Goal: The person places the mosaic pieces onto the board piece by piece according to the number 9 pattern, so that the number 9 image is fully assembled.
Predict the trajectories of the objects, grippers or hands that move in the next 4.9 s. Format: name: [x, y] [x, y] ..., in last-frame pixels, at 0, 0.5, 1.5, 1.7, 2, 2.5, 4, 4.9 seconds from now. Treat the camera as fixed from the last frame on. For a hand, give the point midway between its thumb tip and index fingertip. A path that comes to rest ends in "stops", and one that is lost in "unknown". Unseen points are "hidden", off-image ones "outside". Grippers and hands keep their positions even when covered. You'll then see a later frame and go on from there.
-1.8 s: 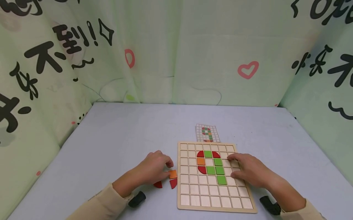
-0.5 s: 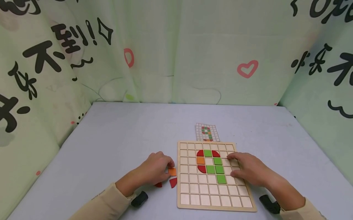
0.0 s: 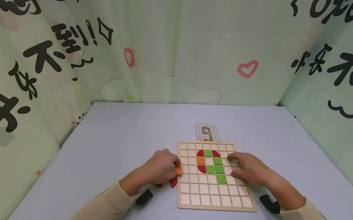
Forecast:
orange square tile: [178, 170] [193, 173] [215, 181] [218, 183] [222, 185] [224, 187] stops
left hand: [183, 169] [197, 172] [218, 181] [221, 182] [225, 184] [227, 186] stops

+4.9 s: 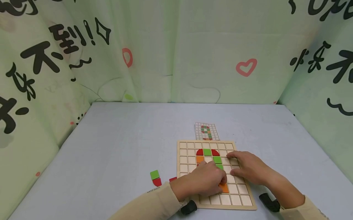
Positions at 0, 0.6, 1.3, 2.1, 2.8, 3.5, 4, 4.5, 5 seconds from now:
left hand: [225, 186] [225, 187] [225, 185] [215, 177] [196, 169] [182, 175] [180, 178] [178, 178] [176, 176]

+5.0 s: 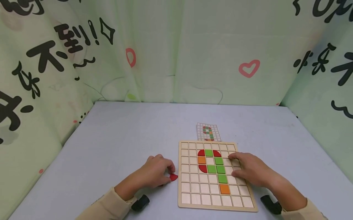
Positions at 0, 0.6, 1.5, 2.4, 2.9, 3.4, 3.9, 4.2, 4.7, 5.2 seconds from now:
red quarter-circle tile: [174, 177] [173, 176] [172, 174] [186, 175] [205, 185] [215, 192] [221, 198] [222, 199] stops
left hand: [177, 176] [178, 175] [176, 172] [190, 175] [208, 185] [219, 192] [224, 197] stops

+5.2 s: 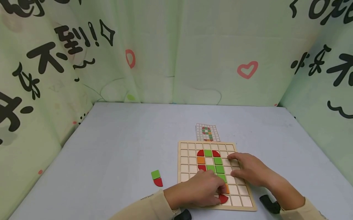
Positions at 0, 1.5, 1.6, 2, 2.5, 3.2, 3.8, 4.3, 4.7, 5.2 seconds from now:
left hand: [226, 197] [227, 198] [228, 198] [226, 196] [223, 192] [204, 183] [188, 178] [174, 176] [168, 174] [162, 173]

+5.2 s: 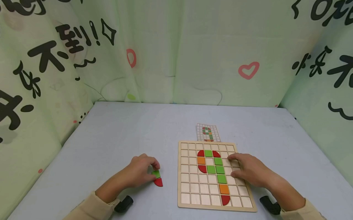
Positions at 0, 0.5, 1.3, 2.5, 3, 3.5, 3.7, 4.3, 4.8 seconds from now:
green square tile: [156, 174] [156, 173] [156, 170] [184, 171] [191, 175] [200, 181] [201, 182] [204, 182] [205, 180]
wooden grid board: [212, 174] [212, 174] [212, 174] [212, 174] [212, 174] [212, 174] [213, 174] [211, 169] [210, 164]
left hand: [163, 173] [160, 172] [161, 169] [187, 169] [195, 174] [202, 180] [204, 181] [207, 181] [208, 178]
right hand: [231, 165] [231, 165] [231, 165] [231, 165] [231, 165] [231, 165] [231, 165] [229, 160] [228, 156]

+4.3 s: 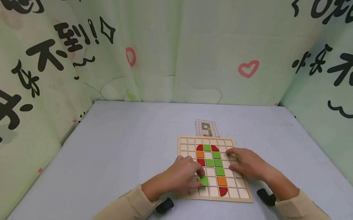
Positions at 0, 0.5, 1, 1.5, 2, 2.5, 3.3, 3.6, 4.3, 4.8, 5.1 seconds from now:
green square tile: [204, 181] [206, 179] [208, 177] [210, 180] [213, 183] stops
left hand: [207, 180] [209, 177] [211, 175] [213, 179] [215, 182] [215, 182] [213, 179] [209, 176] [186, 173] [172, 173] [170, 175]

